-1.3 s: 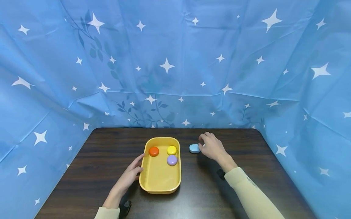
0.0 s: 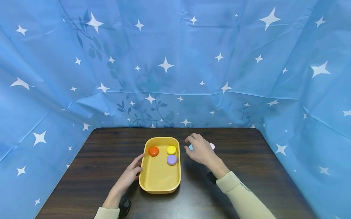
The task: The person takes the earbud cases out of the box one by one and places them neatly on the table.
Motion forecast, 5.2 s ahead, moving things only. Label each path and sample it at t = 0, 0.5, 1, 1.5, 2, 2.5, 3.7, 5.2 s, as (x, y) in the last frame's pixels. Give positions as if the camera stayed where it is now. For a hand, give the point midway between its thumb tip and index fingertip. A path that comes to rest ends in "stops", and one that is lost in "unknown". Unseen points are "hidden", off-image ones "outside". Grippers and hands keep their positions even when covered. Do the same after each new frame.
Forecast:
right hand: (188, 146) (182, 148) (176, 151) (172, 153) (168, 155) (167, 158) (164, 162) (164, 166)

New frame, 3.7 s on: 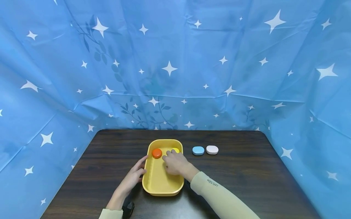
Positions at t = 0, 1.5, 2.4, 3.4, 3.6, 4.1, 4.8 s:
purple round earbud case: hidden hidden (165, 163) (172, 163) (173, 161) (180, 157) (188, 153)
right hand: (167, 164) (167, 168) (164, 166) (171, 165) (173, 163) (179, 158) (188, 155)

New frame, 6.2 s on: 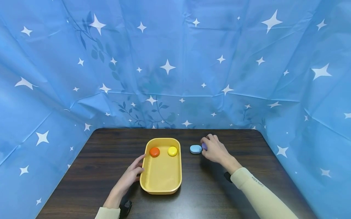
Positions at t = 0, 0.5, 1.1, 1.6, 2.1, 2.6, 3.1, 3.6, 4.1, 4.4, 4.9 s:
purple round earbud case: (205, 147) (212, 144) (217, 145) (220, 146) (220, 148) (220, 149) (220, 148) hidden hidden hidden hidden
right hand: (205, 148) (210, 145) (218, 145) (220, 147) (220, 150) (221, 150) (221, 149) (217, 143) (212, 142) (209, 142) (203, 144)

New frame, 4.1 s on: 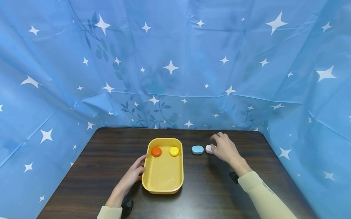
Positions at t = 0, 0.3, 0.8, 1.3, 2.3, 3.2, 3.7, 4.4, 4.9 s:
right hand: (214, 143) (212, 143) (206, 144) (202, 143) (187, 145) (178, 144) (174, 145) (170, 148) (169, 151)

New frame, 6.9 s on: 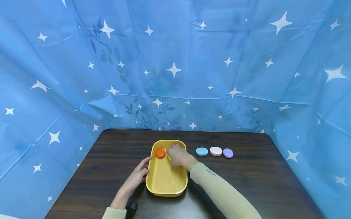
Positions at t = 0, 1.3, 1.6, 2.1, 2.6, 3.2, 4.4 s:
yellow round earbud case: (170, 157) (167, 160) (167, 161) (168, 160) (170, 158) (174, 156) (187, 153)
right hand: (172, 159) (168, 161) (167, 162) (167, 160) (169, 159) (174, 158) (188, 154)

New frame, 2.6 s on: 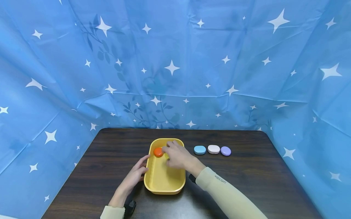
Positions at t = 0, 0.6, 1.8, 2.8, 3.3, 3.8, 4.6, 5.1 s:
yellow round earbud case: (168, 156) (172, 154) (185, 151) (199, 149) (204, 148) (208, 147) (217, 147) (222, 147)
right hand: (167, 157) (172, 156) (186, 152) (199, 151) (205, 150) (209, 149) (218, 149) (222, 149)

